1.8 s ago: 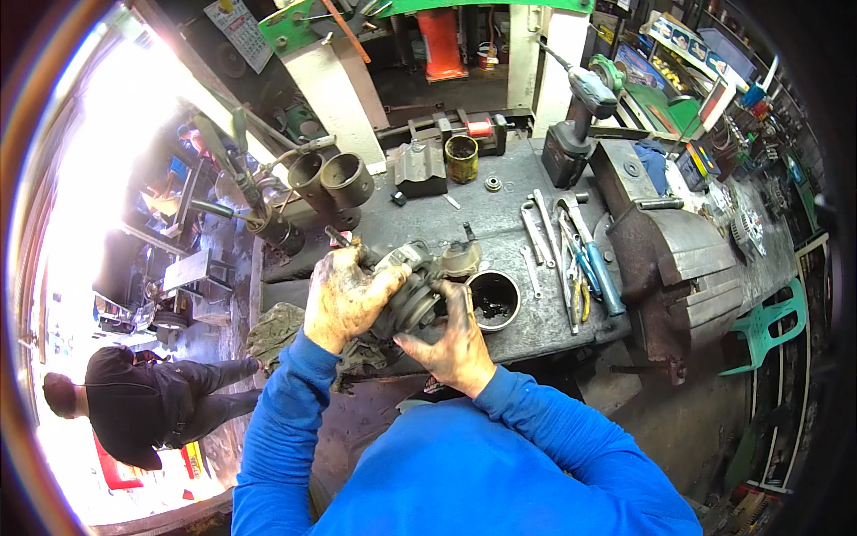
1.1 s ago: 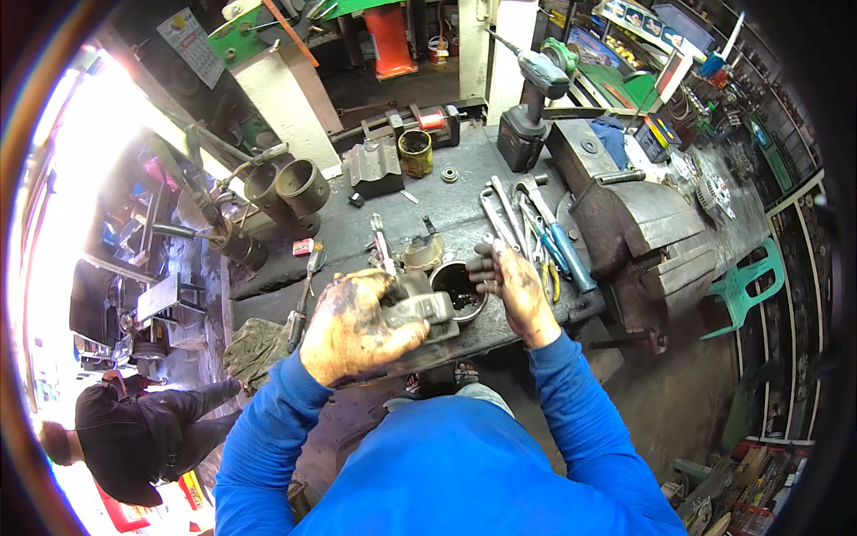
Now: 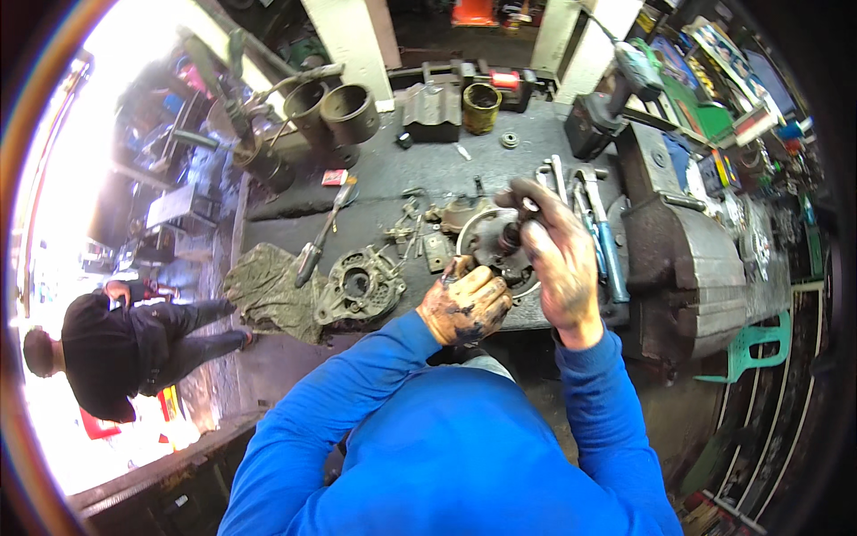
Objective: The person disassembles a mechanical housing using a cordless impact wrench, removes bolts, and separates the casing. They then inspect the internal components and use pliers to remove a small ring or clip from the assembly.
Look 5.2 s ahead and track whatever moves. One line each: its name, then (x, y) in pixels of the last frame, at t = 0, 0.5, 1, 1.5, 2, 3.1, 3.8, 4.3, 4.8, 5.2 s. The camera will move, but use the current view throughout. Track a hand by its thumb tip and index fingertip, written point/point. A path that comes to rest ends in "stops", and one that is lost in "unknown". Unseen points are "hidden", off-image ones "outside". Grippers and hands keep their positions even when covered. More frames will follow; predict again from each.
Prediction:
perforated aluminium end cover: (359, 285) (359, 285) (366, 286) (365, 284) (370, 282) (363, 295) (376, 287) (367, 288) stops
left hand: (496, 313)/(502, 302) (394, 305)/(386, 278) (336, 288)/(343, 299) (347, 295)/(331, 274) (386, 322)/(347, 254) (375, 337)/(340, 276) (379, 333)/(357, 256) (317, 312)/(310, 299) (314, 321)/(302, 305) (295, 301)/(286, 290)
right hand: (519, 228)/(511, 188) (586, 297)/(595, 273) (531, 399)/(540, 392) (538, 419)/(537, 423) (539, 406)/(539, 409) (546, 392)/(545, 395) (542, 400)/(542, 403) (639, 272)/(643, 268) (706, 260)/(715, 250) (698, 216)/(696, 201)

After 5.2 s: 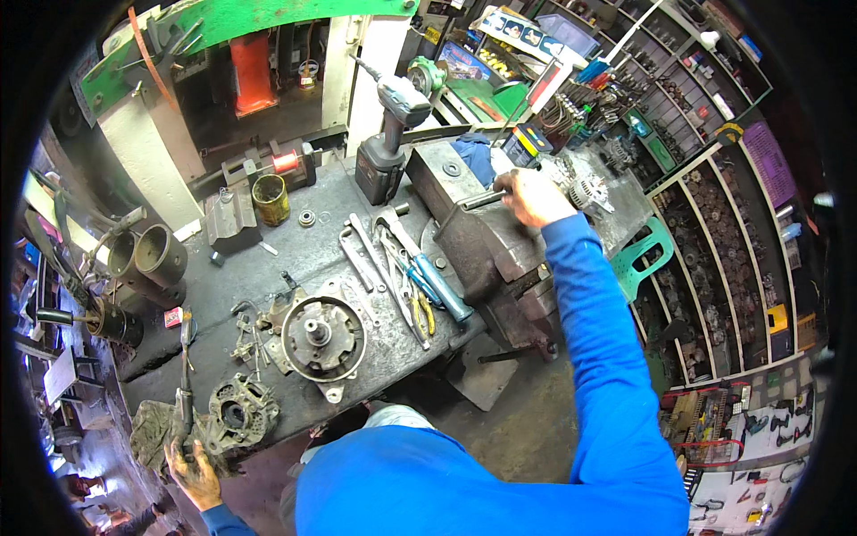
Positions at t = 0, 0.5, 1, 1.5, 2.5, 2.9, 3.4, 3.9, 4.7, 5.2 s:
cordless impact wrench: (391, 131) (391, 131) (394, 125) (496, 174) (600, 409) (595, 415) (596, 434) (562, 418) (359, 479) (268, 461)
long socket extension with bit: (367, 68) (367, 68) (366, 68) (414, 39) (550, 352) (563, 363) (571, 382) (504, 388) (258, 477) (195, 439)
thin screwdriver bit: hidden hidden hidden (377, 15) (495, 220) (522, 189) hidden hidden hidden hidden
left hand: (193, 447)/(180, 439) (235, 469)/(220, 465) (267, 510)/(250, 508) (228, 458)/(207, 437) (492, 241)/(481, 238) (518, 212)/(507, 202) (472, 195)/(458, 186) (447, 299)/(442, 282) (297, 454)/(287, 433) (275, 430)/(229, 384)
right hand: (509, 203)/(502, 189) (404, 163)/(417, 142) (380, 121)/(391, 111) (482, 182)/(485, 159) (577, 437)/(585, 399) (567, 439)/(585, 403) (576, 448)/(582, 430) (542, 443)/(549, 413) (391, 484)/(368, 451) (312, 475)/(301, 439)

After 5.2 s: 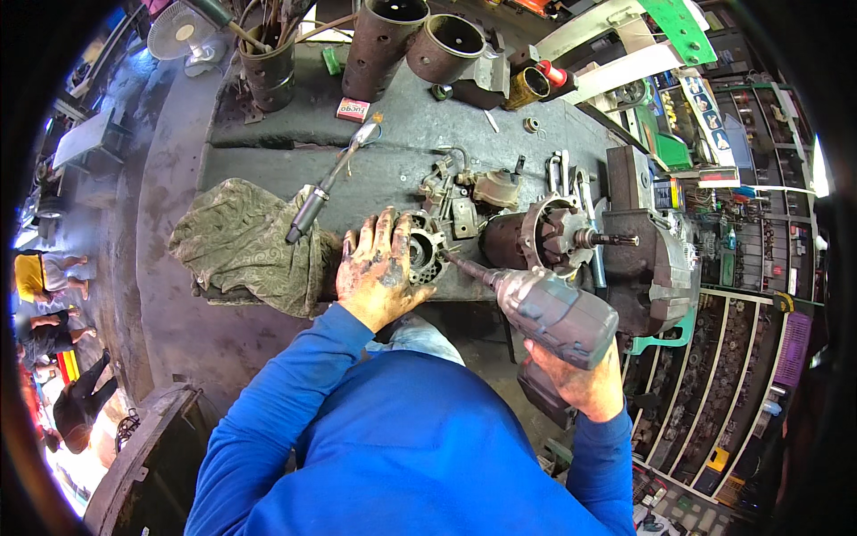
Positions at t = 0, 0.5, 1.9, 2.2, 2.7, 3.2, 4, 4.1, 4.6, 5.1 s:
perforated aluminium end cover: (418, 249) (419, 250) (421, 242) (420, 241) (417, 245) (421, 243) (408, 242) (404, 244) (399, 235) (399, 236)
cordless impact wrench: (560, 328) (557, 315) (531, 299) (538, 302) (569, 315) (554, 292) (541, 287) (536, 285) (514, 282) (523, 279)
long socket extension with bit: (471, 269) (465, 266) (448, 269) (452, 270) (469, 270) (469, 243) (458, 243) (454, 245) (442, 241) (445, 242)
left hand: (425, 288)/(404, 215) (427, 285)/(405, 217) (423, 280)/(431, 232) (426, 280)/(444, 241) (421, 283)/(439, 252) (429, 277)/(414, 206) (404, 285)/(388, 208) (390, 281)/(389, 205) (377, 263)/(397, 193) (377, 264)/(395, 196)
right hand: (529, 354)/(546, 316) (528, 345)/(541, 303) (522, 342)/(513, 269) (536, 345)/(525, 282) (562, 359)/(558, 310) (534, 333)/(543, 283) (513, 331)/(521, 278) (522, 327)/(525, 269) (507, 323)/(507, 259) (504, 324)/(508, 263)

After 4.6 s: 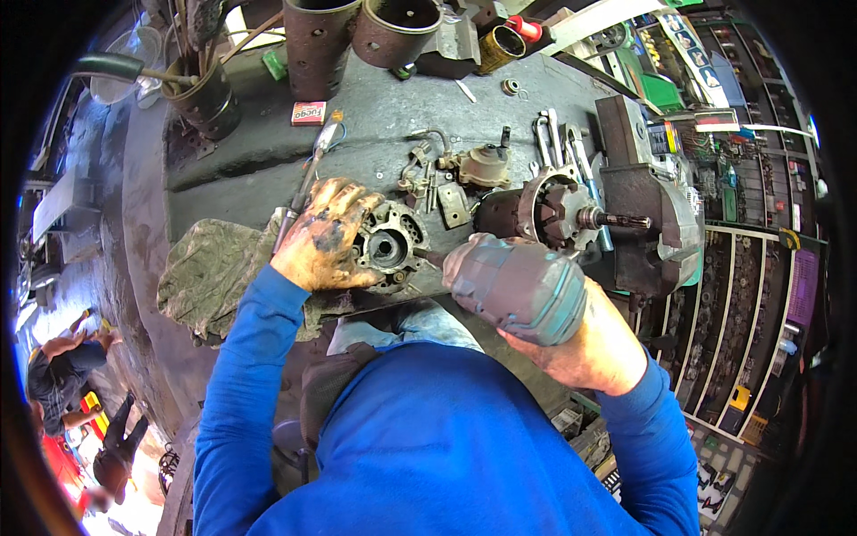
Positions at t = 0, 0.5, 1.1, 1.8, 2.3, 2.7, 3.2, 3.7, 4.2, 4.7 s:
cordless impact wrench: (517, 291) (526, 286) (559, 294) (607, 310) (610, 355) (609, 342) (588, 322) (547, 315) (514, 287) (472, 268)
long socket extension with bit: (431, 257) (434, 255) (434, 241) (478, 243) (505, 288) (526, 278) (507, 266) (452, 250) (411, 227) (376, 220)
left hand: (369, 274)/(375, 196) (369, 276)/(374, 200) (375, 275)/(373, 181) (402, 242)/(412, 219) (453, 262)/(459, 249) (479, 248)/(475, 240) (418, 177)/(412, 163) (353, 211)/(344, 160) (375, 268)/(331, 185) (380, 274)/(336, 189)
right hand: (515, 334)/(507, 267) (512, 335)/(508, 270) (529, 346)/(539, 279) (569, 352)/(580, 296) (568, 379)/(597, 311) (599, 345)/(597, 295) (573, 344)/(571, 303) (524, 348)/(537, 312) (482, 323)/(498, 273) (445, 307)/(450, 250)

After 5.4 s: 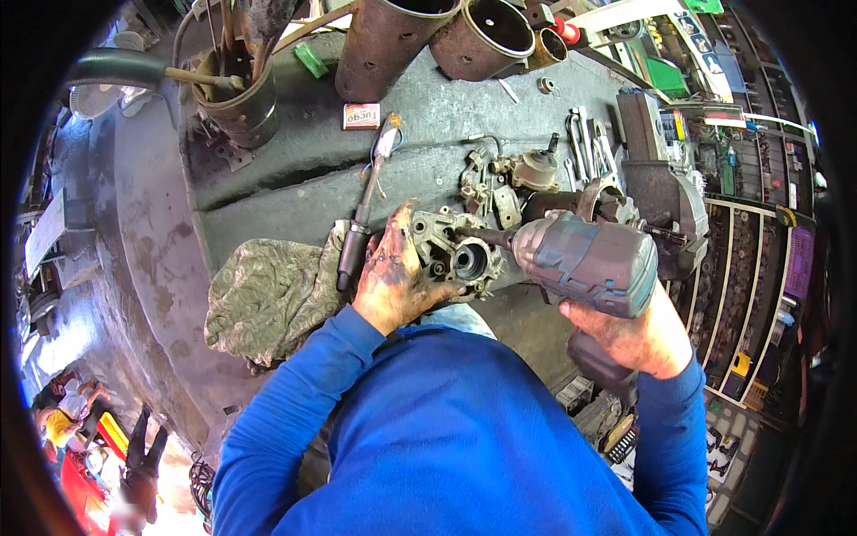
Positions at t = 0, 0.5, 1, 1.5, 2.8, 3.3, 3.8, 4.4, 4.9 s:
cordless impact wrench: (587, 271) (585, 274) (579, 285) (586, 297) (618, 355) (618, 334) (567, 341) (573, 334) (552, 334)
long socket extension with bit: (487, 236) (485, 238) (479, 242) (487, 246) (546, 275) (559, 251) (481, 294) (473, 293) (458, 303)
left hand: (454, 293)/(407, 204) (462, 295)/(399, 222) (454, 295)/(402, 223) (457, 293)/(408, 208) (522, 232)/(512, 221) (475, 171)/(476, 159) (426, 246)/(439, 192) (447, 289)/(423, 218) (445, 290)/(421, 215)
right hand: (571, 315)/(575, 257) (563, 318)/(569, 265) (558, 326)/(564, 282) (565, 340)/(576, 291) (580, 368)/(598, 336) (586, 345)/(599, 321) (559, 383)/(567, 335) (549, 369)/(565, 316) (558, 370)/(542, 282)

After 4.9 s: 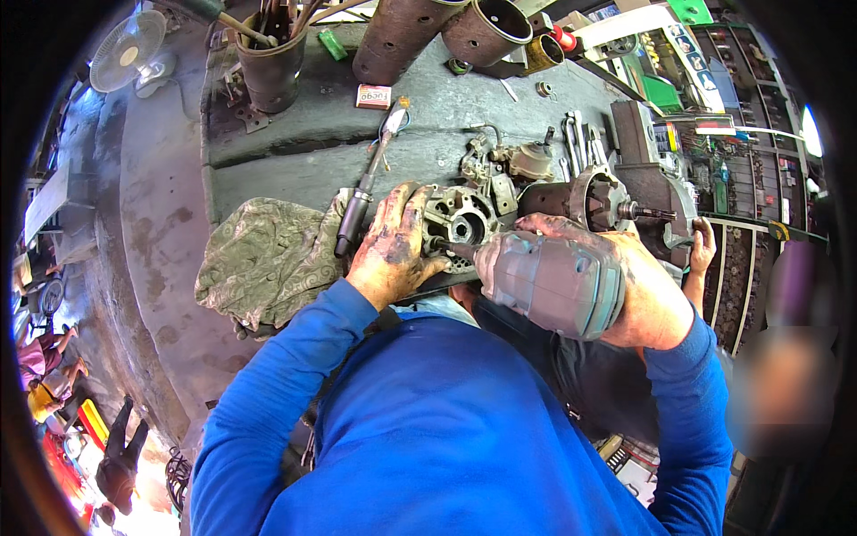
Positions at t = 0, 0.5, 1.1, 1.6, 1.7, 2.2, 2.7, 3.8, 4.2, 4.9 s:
cordless impact wrench: (552, 283) (556, 293) (554, 281) (570, 301) (590, 308) (606, 311) (723, 344) (624, 104) stops
long socket extension with bit: (458, 251) (468, 249) (465, 242) (475, 251) (460, 255) (451, 241) (422, 256) (346, 315) (399, 254) (413, 245)
left hand: (442, 266)/(423, 188) (438, 268)/(420, 190) (444, 268)/(423, 193) (442, 270)/(434, 195) (442, 269)/(446, 212) (445, 256)/(448, 229) (429, 250)/(424, 235) (384, 307)/(371, 299) (406, 259)/(397, 246) (415, 261)/(414, 237)
right hand: (558, 326)/(540, 228) (528, 337)/(530, 291) (531, 336)/(531, 282) (551, 349)/(551, 296) (562, 357)/(568, 301) (566, 340)/(588, 289) (706, 356)/(723, 313) (610, 90)/(611, 80) (605, 112)/(613, 98) (587, 282)/(581, 268)

